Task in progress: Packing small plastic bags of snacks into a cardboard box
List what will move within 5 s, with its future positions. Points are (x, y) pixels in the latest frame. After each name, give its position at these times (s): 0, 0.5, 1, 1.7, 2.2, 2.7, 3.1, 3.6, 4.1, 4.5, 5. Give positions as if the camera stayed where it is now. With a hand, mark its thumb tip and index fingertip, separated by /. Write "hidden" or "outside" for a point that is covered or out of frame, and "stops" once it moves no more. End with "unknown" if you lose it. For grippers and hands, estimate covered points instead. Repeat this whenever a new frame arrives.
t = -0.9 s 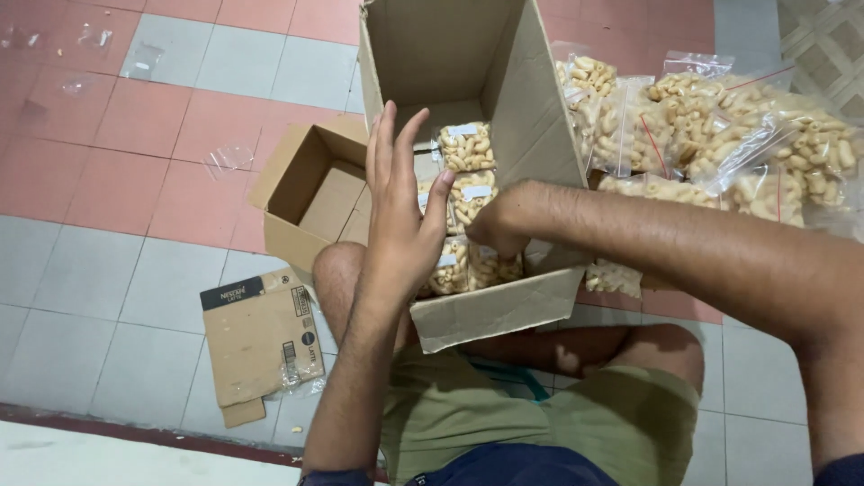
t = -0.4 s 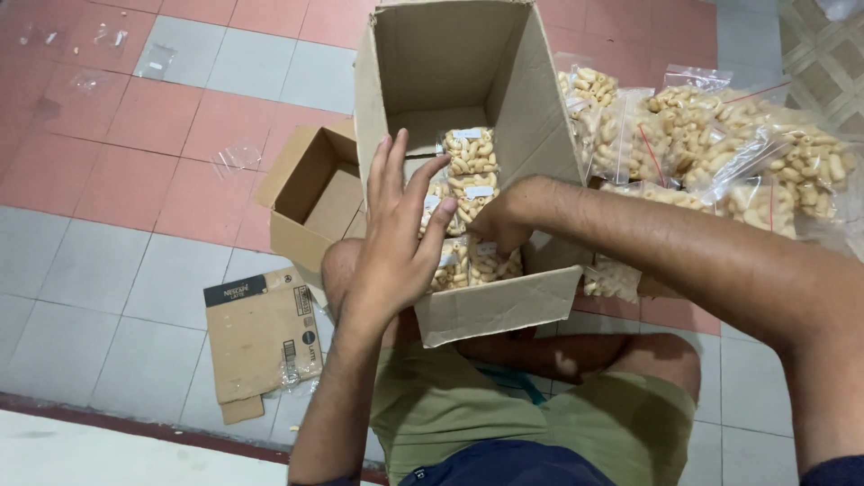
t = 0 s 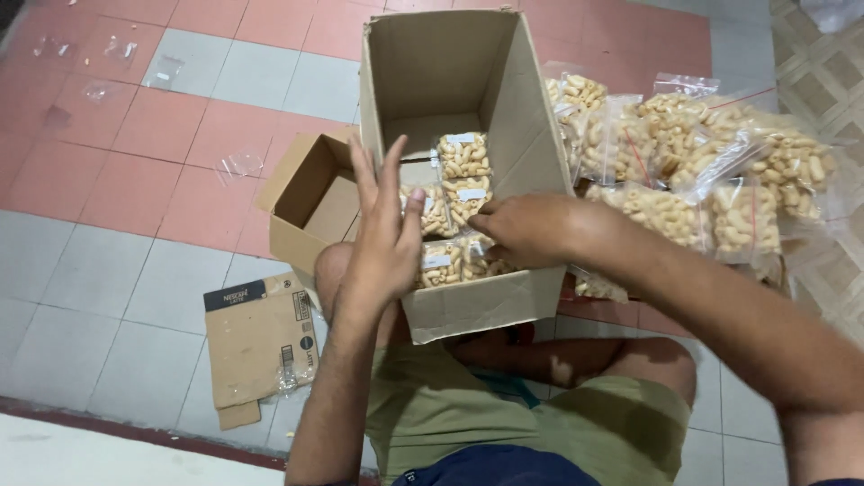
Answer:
clear zip bag of puffed snacks: (641, 216) (641, 216) (649, 224) (679, 181) (487, 165) (492, 167) (499, 205) (507, 194) (499, 190) stops
left hand: (418, 195)/(408, 134) (471, 178)/(448, 143) (487, 182)/(464, 150) (482, 184)/(459, 153) (458, 175)/(447, 140) (453, 161)/(464, 136) (473, 184)/(475, 156) (508, 185)/(504, 166) (506, 178)/(501, 152) (516, 184)/(512, 163) (513, 184)/(513, 167)
right hand: (489, 259)/(486, 238) (641, 253)/(628, 238) (608, 262)/(663, 234) (747, 177)/(753, 178) (533, 132)/(533, 134) (527, 142)/(530, 138) (525, 182)/(526, 173) (541, 175)/(551, 163) (518, 184)/(519, 169) stops

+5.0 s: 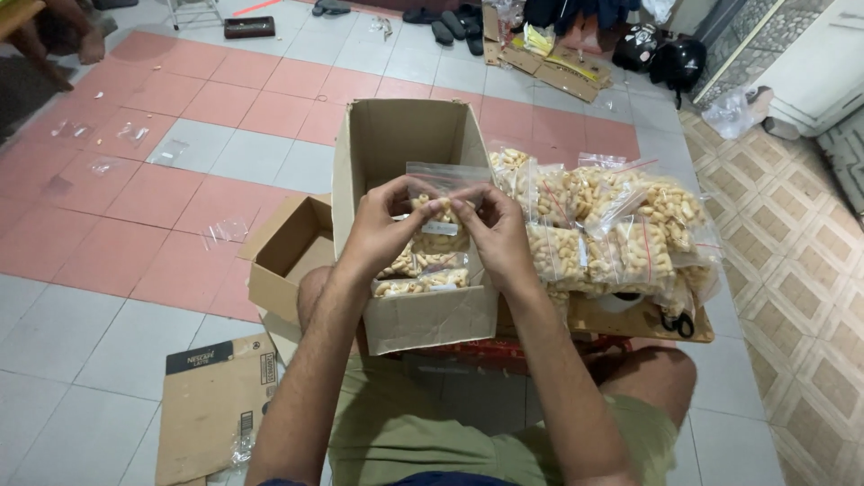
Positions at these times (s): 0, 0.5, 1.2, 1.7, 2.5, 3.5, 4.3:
right hand: (447, 203)/(450, 194) (449, 199)/(450, 202) (442, 204)/(446, 211) (448, 204)/(450, 210) (449, 204)/(453, 203) (459, 204)/(458, 213) (453, 204)/(458, 205)

